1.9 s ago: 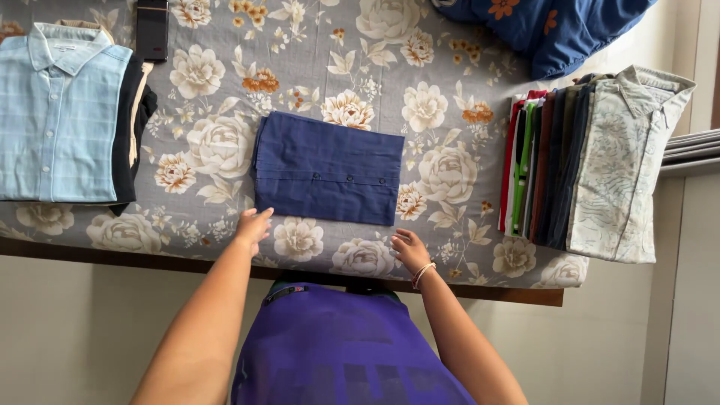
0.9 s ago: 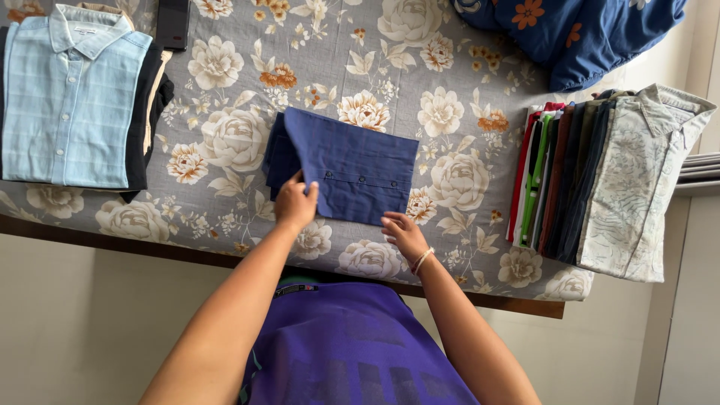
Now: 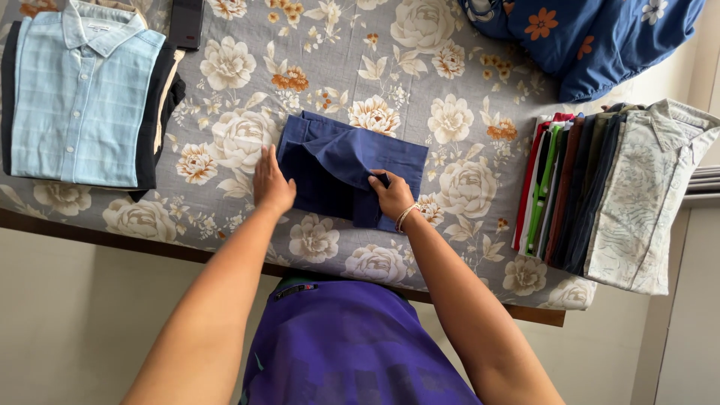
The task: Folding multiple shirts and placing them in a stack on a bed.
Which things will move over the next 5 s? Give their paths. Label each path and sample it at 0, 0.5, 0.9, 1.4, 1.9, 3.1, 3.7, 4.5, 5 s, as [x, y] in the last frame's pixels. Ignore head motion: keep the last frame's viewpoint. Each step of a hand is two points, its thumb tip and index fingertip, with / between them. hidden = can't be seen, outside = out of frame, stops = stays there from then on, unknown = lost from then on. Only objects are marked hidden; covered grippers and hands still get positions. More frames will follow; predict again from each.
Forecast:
navy blue button-up shirt: [350, 169] [355, 173] [366, 174] [401, 188] [377, 177] [344, 186] [350, 188] stops
left hand: [291, 177]/[270, 144] [330, 165]/[327, 156] [413, 185]/[419, 182] [293, 160]/[265, 153] [231, 136]/[220, 130] [239, 211]/[220, 219] [239, 179]/[215, 193] [435, 226]/[445, 203] [304, 211]/[320, 186]
right hand: [372, 177]/[373, 173] [383, 189]/[380, 183] [418, 206]/[420, 200] [504, 218]/[502, 217] [531, 211]/[532, 204] [469, 232]/[470, 235] [451, 226]/[471, 216] [436, 215]/[463, 202] [439, 219]/[439, 193]

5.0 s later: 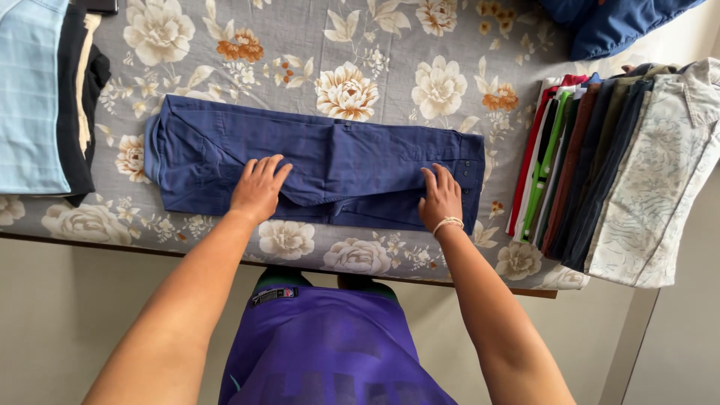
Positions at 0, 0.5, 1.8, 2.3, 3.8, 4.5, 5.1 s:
navy blue button-up shirt: [326, 164] [327, 158] [330, 132] [334, 155] [332, 158] [331, 160] [332, 141]
left hand: [271, 195]/[287, 166] [247, 145]/[254, 140] [202, 194]/[194, 193] [196, 226]/[184, 224] [193, 218]/[191, 223] [208, 155]/[185, 134] [265, 64]/[259, 55]
right hand: [425, 198]/[425, 169] [442, 161]/[440, 156] [454, 209]/[456, 213] [445, 250]/[448, 257] [450, 238]/[453, 237] [455, 198]/[474, 181] [465, 113]/[468, 108]

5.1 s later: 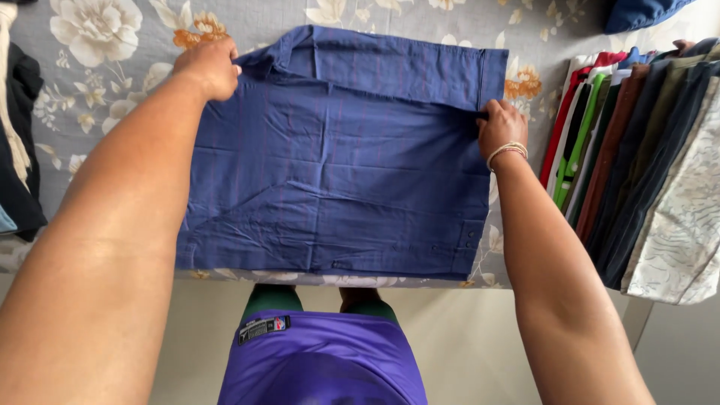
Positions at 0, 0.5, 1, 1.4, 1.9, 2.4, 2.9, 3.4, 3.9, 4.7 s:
navy blue button-up shirt: [326, 158] [329, 160] [330, 159] [327, 168] [324, 170] [323, 174] [315, 181] [317, 188] [306, 207] [311, 200]
left hand: [238, 72]/[231, 59] [296, 76]/[316, 57] [277, 48]/[274, 26] [245, 74]/[240, 64] [250, 83]/[243, 71] [219, 67]/[235, 63] [140, 83]/[153, 82] [137, 106]/[133, 85] [210, 298]/[204, 277] [194, 164]/[193, 171]
right hand: [480, 120]/[484, 114] [478, 126]/[482, 120] [483, 130]/[486, 126] [484, 132]/[488, 129] [489, 139]/[492, 136] [493, 141]/[492, 137] [494, 138]/[495, 136] [494, 143]/[494, 141] [463, 214]/[465, 210] [469, 214]/[477, 203]

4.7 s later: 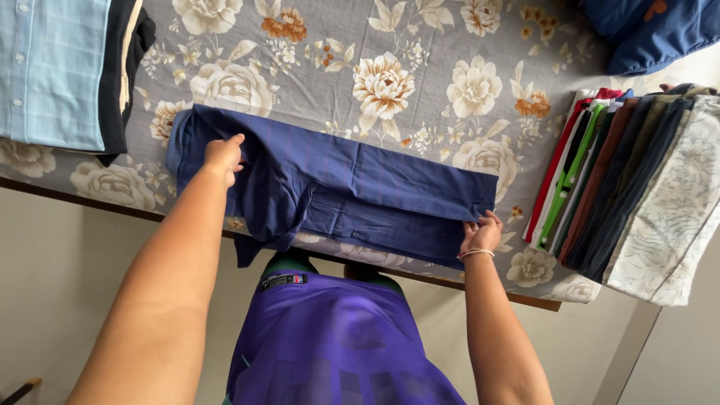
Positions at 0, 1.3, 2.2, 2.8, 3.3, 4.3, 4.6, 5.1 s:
navy blue button-up shirt: [338, 186] [335, 190] [332, 184] [339, 185] [338, 188] [328, 190] [327, 188] [322, 185]
left hand: [242, 135]/[238, 143] [222, 126]/[212, 129] [226, 152]/[217, 160] [225, 155]/[219, 158] [252, 206]/[249, 210] [261, 232]/[259, 230] [268, 249]/[280, 249] [273, 197]/[268, 198]
right hand: [481, 218]/[490, 210] [474, 191]/[491, 193] [374, 203]/[376, 171] [436, 157]/[466, 142] [405, 185]/[419, 163] [287, 261]/[286, 258] [291, 235]/[292, 222] [283, 265]/[277, 252]

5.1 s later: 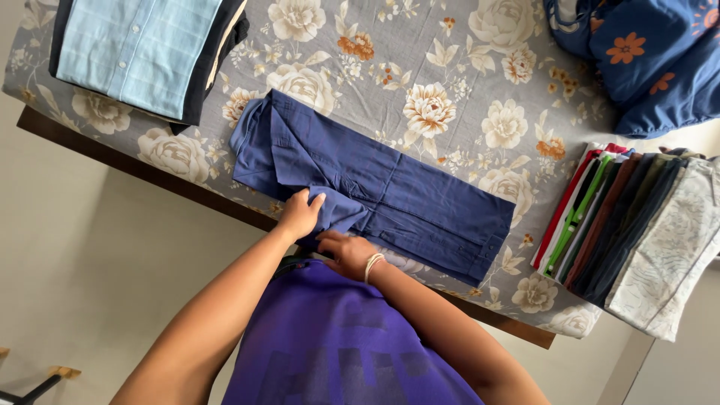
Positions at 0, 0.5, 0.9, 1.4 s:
left hand: [324, 195]/[315, 196] [330, 188]/[326, 194] [298, 182]/[290, 180] [353, 192]/[358, 202]
right hand: [325, 257]/[322, 244] [328, 246]/[324, 239] [361, 231]/[365, 221] [397, 227]/[407, 214]

